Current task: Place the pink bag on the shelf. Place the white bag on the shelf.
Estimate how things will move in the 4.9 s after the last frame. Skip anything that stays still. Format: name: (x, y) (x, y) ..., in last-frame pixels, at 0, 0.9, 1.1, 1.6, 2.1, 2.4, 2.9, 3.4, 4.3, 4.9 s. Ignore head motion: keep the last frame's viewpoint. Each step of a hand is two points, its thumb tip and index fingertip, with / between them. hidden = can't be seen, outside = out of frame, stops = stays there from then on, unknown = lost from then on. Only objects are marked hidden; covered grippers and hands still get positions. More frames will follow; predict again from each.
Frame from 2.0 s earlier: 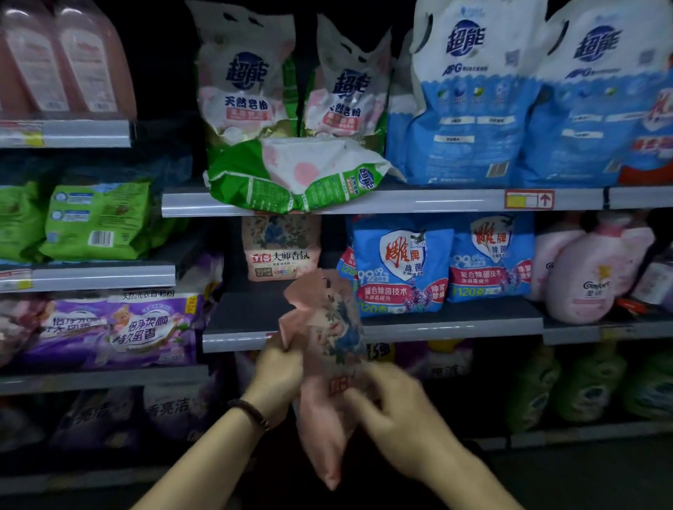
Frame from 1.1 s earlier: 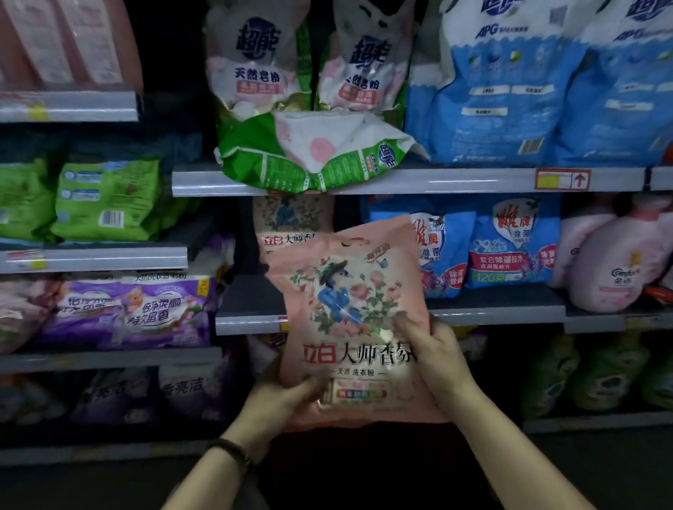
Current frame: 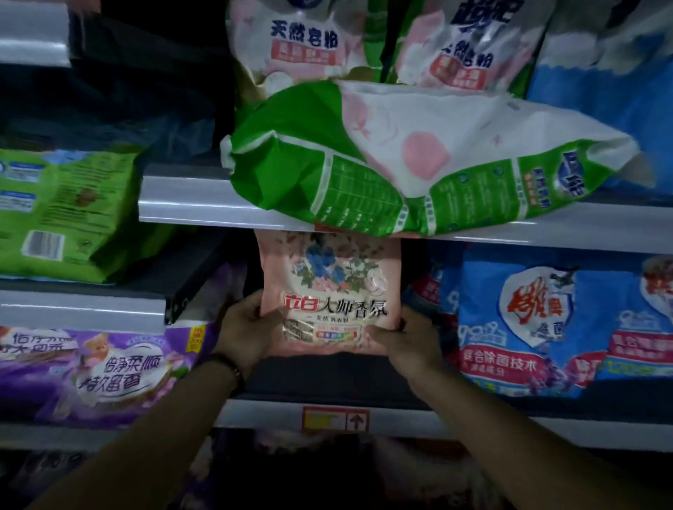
pink detergent bag: (330, 292) (339, 275) hidden hidden hidden hidden hidden hidden hidden hidden
white and green soap powder bag: (421, 158) (421, 158) (421, 158) (421, 158) (430, 142) (404, 159) (394, 51) outside outside outside
left hand: (284, 312)/(288, 299) (335, 349)/(314, 306) (333, 351)/(304, 304) (368, 349)/(382, 310) (535, 237)/(538, 6) (507, 242)/(528, 64) (563, 61)/outside unknown
right hand: (366, 327)/(374, 314) (331, 348)/(349, 304) (350, 351)/(362, 321) (396, 322)/(393, 301) (621, 129)/(584, 189) (640, 117)/(590, 170) outside unknown

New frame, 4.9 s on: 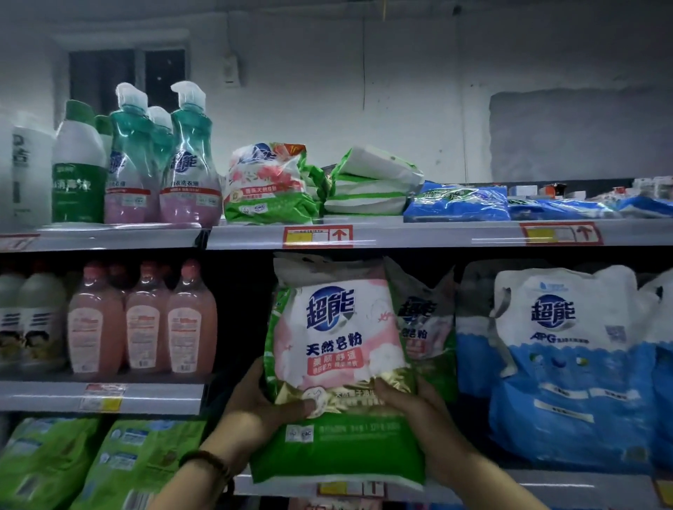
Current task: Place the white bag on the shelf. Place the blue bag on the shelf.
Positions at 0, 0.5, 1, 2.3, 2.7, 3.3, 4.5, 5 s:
white and green soap powder bag: (336, 368) (311, 334) (311, 331) (390, 336) stops
blue and white spouted pouch: (660, 347) (660, 347) (660, 347) outside outside outside outside outside
left hand: (321, 414)/(297, 362) (290, 388)/(274, 371) (304, 391)/(266, 379) (656, 445)/(643, 411) (642, 449)/(626, 414) (646, 450)/(640, 409) outside outside
right hand: (369, 391)/(376, 371) (342, 384)/(348, 379) (375, 388)/(379, 389) outside (651, 347)/outside outside outside outside

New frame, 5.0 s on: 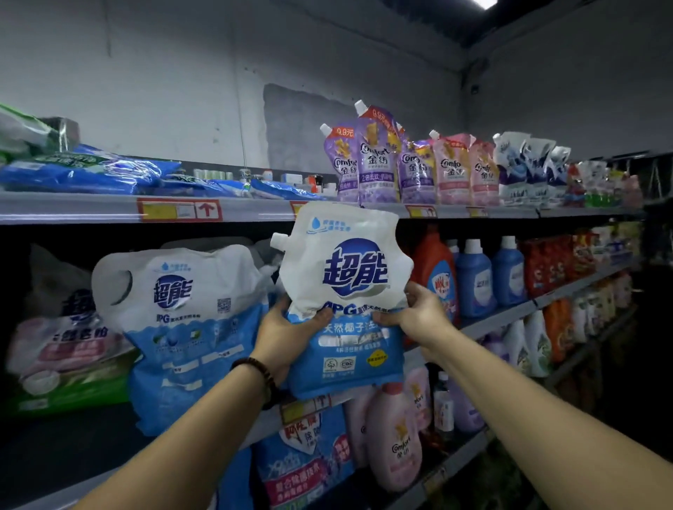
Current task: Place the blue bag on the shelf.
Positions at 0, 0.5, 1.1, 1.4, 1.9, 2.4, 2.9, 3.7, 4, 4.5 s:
blue and white spouted pouch: (343, 300) (322, 312) (318, 306) (319, 302) (316, 313) (317, 306) stops
blue and white spouted pouch: (189, 334) (189, 334) (189, 334) (189, 334) (149, 344) (21, 368) (25, 356) (45, 354) (42, 358) (1, 366)
blue and white spouted pouch: (250, 315) (250, 315) (250, 315) (250, 315) (250, 315) (250, 315) (200, 318) (210, 322) (184, 347) (173, 349)
left hand: (332, 312)/(317, 300) (311, 324)/(296, 299) (306, 315)/(294, 299) (307, 335)/(288, 314) (217, 380)/(233, 362) (90, 440)/(118, 404) (124, 431)/(118, 408) (136, 435)/(127, 406) (133, 420)/(125, 404) (96, 398)/(103, 388)
right hand: (373, 320)/(384, 296) (342, 327)/(352, 315) (308, 346)/(319, 313) (312, 341)/(320, 307) (305, 369)/(321, 316) (236, 380)/(252, 360) (172, 344)/(199, 320) (166, 312)/(178, 315) (191, 280)/(197, 303) (206, 231)/(206, 272)

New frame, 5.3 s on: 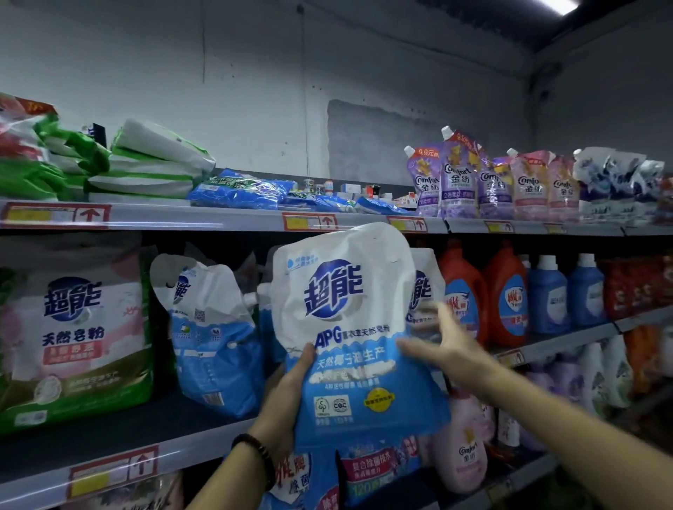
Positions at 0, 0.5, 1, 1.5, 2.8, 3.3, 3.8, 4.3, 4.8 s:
blue and white spouted pouch: (213, 336) (213, 336) (213, 336) (213, 336) (197, 340) (175, 333) (200, 343) (273, 327) (314, 326)
blue and white spouted pouch: (355, 336) (329, 325) (294, 310) (304, 309) (285, 301) (285, 301) (285, 301) (285, 301) hidden
left hand: (317, 348)/(332, 361) (288, 313)/(296, 331) (248, 314)/(252, 318) (271, 322)/(271, 321) (213, 382)/(191, 363) (228, 345)/(145, 325) (179, 339)/(175, 350) (241, 329)/(242, 329) (290, 328)/(293, 327)
right hand: (396, 338)/(411, 312) (328, 353)/(355, 334) (315, 328)/(328, 304) (319, 322)/(332, 296) (209, 304)/(225, 313) (147, 261)/(169, 280) (194, 302)/(227, 304) (300, 356)/(312, 323) (330, 352)/(348, 324)

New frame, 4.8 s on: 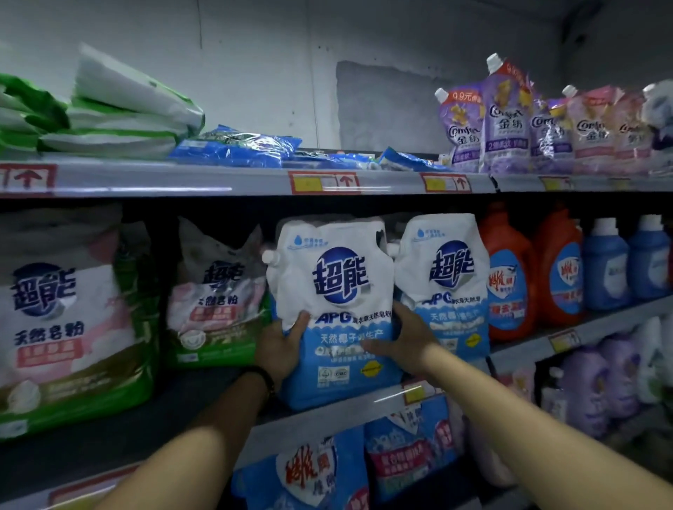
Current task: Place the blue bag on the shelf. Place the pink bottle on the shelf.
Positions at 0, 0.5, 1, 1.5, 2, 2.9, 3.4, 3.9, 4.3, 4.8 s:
left hand: (305, 313)/(308, 311) (301, 315)/(305, 321) (295, 346)/(279, 354) (89, 445)/(94, 426) outside outside outside outside outside outside
right hand: (355, 341)/(374, 306) (364, 347)/(383, 298) (375, 366)/(379, 330) (134, 409)/(148, 403) outside outside outside outside outside outside

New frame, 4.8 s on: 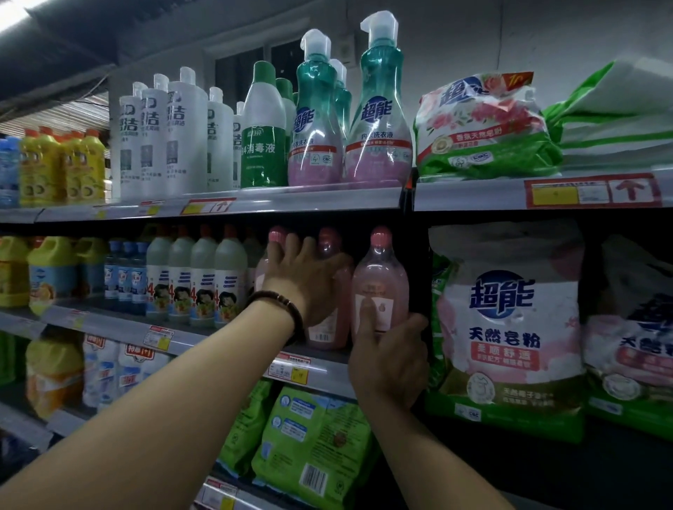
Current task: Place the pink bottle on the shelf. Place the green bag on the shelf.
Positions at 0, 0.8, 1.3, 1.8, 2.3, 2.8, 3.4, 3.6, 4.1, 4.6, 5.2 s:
pink bottle: (268, 265) (268, 265) (268, 265) (274, 263) (273, 284) stops
left hand: (338, 274)/(349, 252) (326, 281)/(350, 239) (322, 283)/(344, 253) (296, 302)/(315, 251) (289, 285)/(283, 264) (280, 282)/(254, 251) (267, 302)/(265, 266) (263, 308)/(269, 280) (274, 320)/(260, 280) (294, 382)/(274, 334) outside/(315, 462)
right hand: (368, 302)/(400, 324) (379, 307)/(401, 320) (380, 308)/(398, 322) (377, 306)/(397, 322) (376, 307)/(396, 323) (376, 306)/(395, 323) (377, 306)/(396, 323) (377, 306)/(396, 323) (376, 306)/(397, 322) (383, 337)/(419, 334) (317, 475)/(334, 482)

